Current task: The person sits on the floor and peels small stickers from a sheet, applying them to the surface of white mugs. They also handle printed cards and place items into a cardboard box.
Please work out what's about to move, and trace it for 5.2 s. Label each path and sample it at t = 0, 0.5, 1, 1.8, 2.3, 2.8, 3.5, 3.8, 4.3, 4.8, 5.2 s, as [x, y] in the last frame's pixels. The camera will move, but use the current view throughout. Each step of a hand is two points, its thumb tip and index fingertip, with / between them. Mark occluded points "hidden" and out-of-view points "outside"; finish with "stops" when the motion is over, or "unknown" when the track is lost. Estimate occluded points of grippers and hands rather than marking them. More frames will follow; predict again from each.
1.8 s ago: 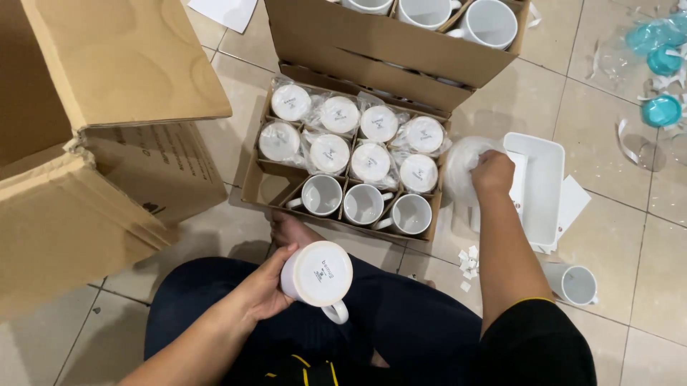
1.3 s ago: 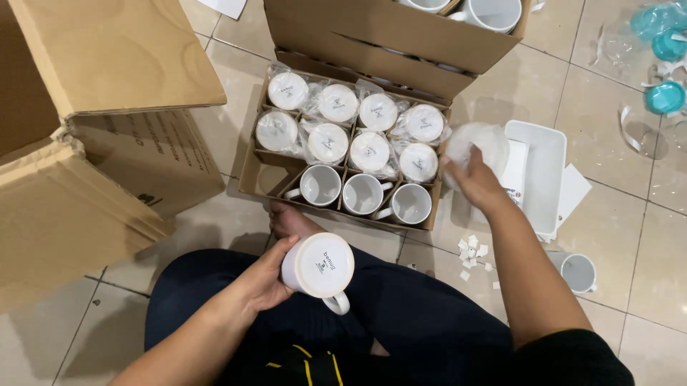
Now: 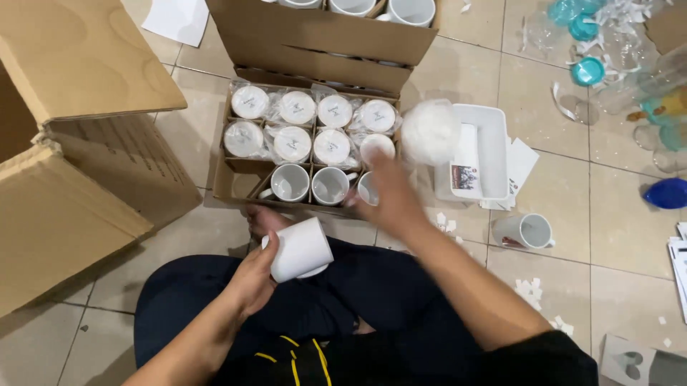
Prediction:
white ceramic mug: [299, 250] [359, 306] [334, 268] [333, 260] [330, 259] [324, 245] [321, 257] [327, 255] stops
printed transfer paper sheet: [465, 161] [465, 161] [465, 161] [463, 158] [560, 147] [371, 215] [333, 276] [333, 273] [332, 275] [333, 276] [328, 246]
printed transfer paper sheet: hidden hidden hidden hidden [471, 159] [471, 159] [471, 159] [466, 159] [532, 128] [522, 171] [517, 166]
left hand: [271, 233]/[291, 236] outside/[354, 324] [339, 281]/[338, 264] [338, 272]/[338, 256] [335, 266]/[335, 255] [319, 232]/[330, 225] [325, 257]/[326, 248] [326, 255]/[326, 245] [325, 257]/[325, 246] [325, 259]/[325, 249] [330, 251]/[326, 232]
right hand: [350, 198]/[370, 152] [365, 319]/[326, 288] [476, 169]/[478, 165] [484, 182]/[482, 179] [582, 175]/[581, 177] [385, 257]/[381, 247] [468, 186]/[475, 187] [480, 189]/[479, 183] [541, 162]/[544, 160] [532, 193]/[537, 192] [495, 164]/[504, 151]

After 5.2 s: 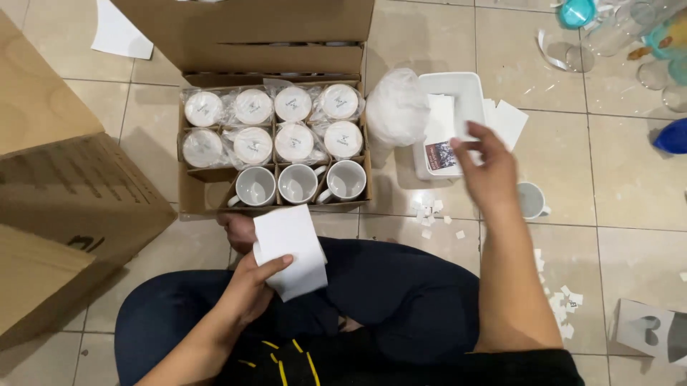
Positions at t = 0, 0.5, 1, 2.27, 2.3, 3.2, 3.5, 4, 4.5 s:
white ceramic mug: [290, 261] [280, 284] [269, 300] [269, 311] [269, 311] [265, 310] [211, 292] [225, 296] [245, 301]
printed transfer paper sheet: [291, 252] [291, 314] [277, 321] [276, 329] [276, 329] [272, 325] [260, 289] [254, 288] [254, 302]
left hand: [289, 259]/[289, 238] [285, 292]/[286, 263] [283, 328]/[279, 297] [279, 344]/[278, 314] [280, 344]/[278, 314] [260, 324]/[262, 297] [167, 299]/[199, 262] [179, 294]/[203, 278] [196, 297]/[233, 278]
right hand: [454, 141]/[465, 125] [288, 296]/[297, 236] [291, 316]/[290, 252] [299, 326]/[295, 248] [300, 326]/[295, 248] [309, 332]/[295, 238] [328, 291]/[311, 258] [314, 266]/[310, 253] [296, 282]/[292, 265]

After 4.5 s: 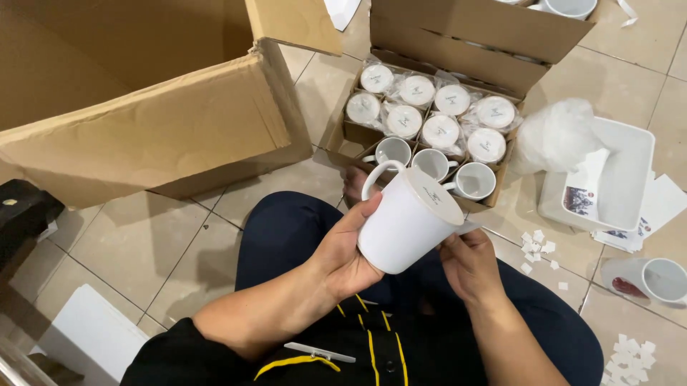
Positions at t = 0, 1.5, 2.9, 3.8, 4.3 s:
white ceramic mug: [409, 220] [434, 316] [432, 309] [422, 299] [418, 279]
printed transfer paper sheet: [406, 228] [438, 296] [436, 288] [426, 276] [422, 261]
left hand: [378, 197]/[403, 199] [402, 362]/[416, 360] [412, 355]/[414, 335] [396, 330]/[418, 275] [387, 321]/[415, 273]
right hand: [440, 231]/[442, 216] [524, 334]/[458, 303] [468, 356]/[456, 297] [425, 346]/[453, 278] [415, 325]/[439, 259]

